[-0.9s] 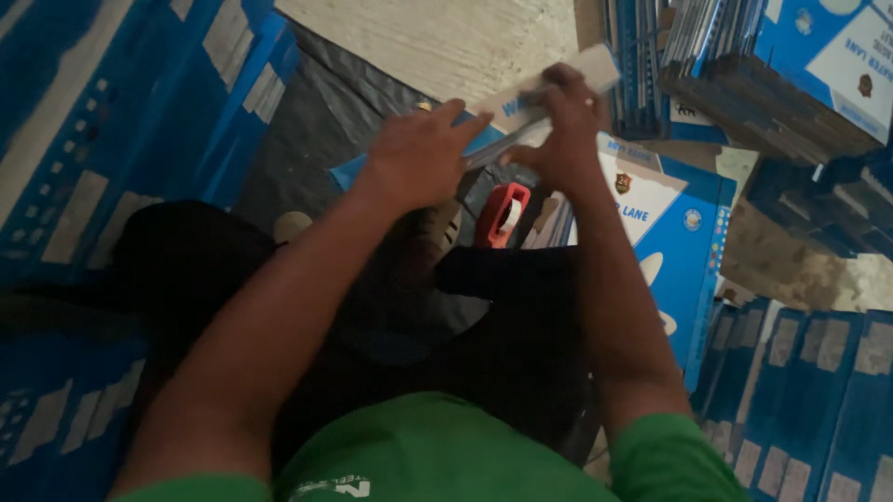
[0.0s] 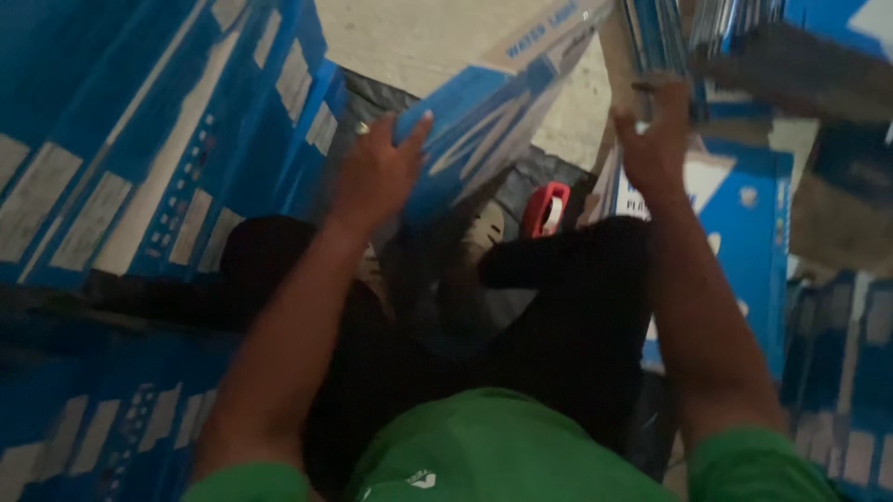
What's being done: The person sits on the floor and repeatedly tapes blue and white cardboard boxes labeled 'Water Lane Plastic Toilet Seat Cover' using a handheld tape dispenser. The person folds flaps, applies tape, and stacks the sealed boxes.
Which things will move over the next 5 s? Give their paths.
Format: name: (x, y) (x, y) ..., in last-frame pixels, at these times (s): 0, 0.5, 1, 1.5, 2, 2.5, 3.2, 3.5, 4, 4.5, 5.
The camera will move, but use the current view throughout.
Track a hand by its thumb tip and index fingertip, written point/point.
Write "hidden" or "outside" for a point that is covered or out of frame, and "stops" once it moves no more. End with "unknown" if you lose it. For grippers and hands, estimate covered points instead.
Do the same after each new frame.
blue and white assembled cardboard box: (488, 119) (497, 109) (494, 123) (489, 122) (480, 126) (461, 126) (447, 133) (449, 135) (502, 88) (487, 87) (495, 87)
left hand: (423, 157)/(428, 117) (415, 153)/(400, 116) (425, 159)/(424, 133) (425, 161)/(423, 134) (430, 157)/(427, 128) (405, 160)/(412, 127) (396, 160)/(400, 124) (408, 170)/(408, 136) (438, 158)/(430, 133) (442, 151)/(420, 118) (444, 156)/(434, 128)
right hand: (618, 114)/(641, 92) (568, 260)/(573, 262) (553, 242)/(555, 245) (559, 234)/(561, 235) (561, 235)/(555, 234) (555, 239)/(555, 239) (555, 234)/(548, 240) (568, 231)/(564, 231) (549, 145)/(539, 130) (456, 138)/(454, 143) (452, 138)/(453, 148)

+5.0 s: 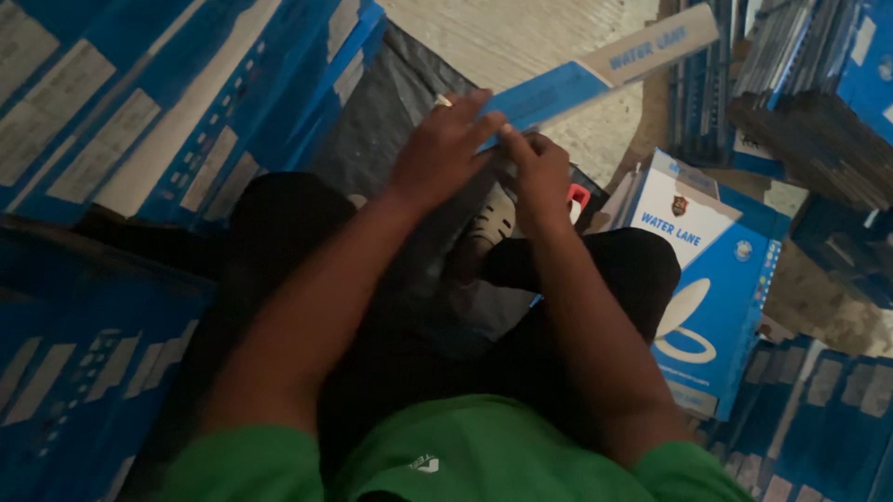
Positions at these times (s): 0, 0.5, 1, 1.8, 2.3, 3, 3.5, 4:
blue and white assembled cardboard box: (575, 92) (574, 99) (573, 104) (570, 107) (560, 119) (546, 108) (564, 13) hidden
left hand: (494, 148)/(496, 114) (488, 157)/(498, 119) (508, 157)/(496, 122) (497, 161)/(490, 104) (484, 142)/(466, 79) (476, 132)/(471, 49) outside unknown
right hand: (508, 131)/(503, 141) (505, 139)/(496, 148) (518, 152)/(529, 150) (579, 95)/(592, 82) (570, 231)/(579, 223) (558, 256)/(560, 248) (555, 251)/(557, 245) (542, 242)/(546, 237)

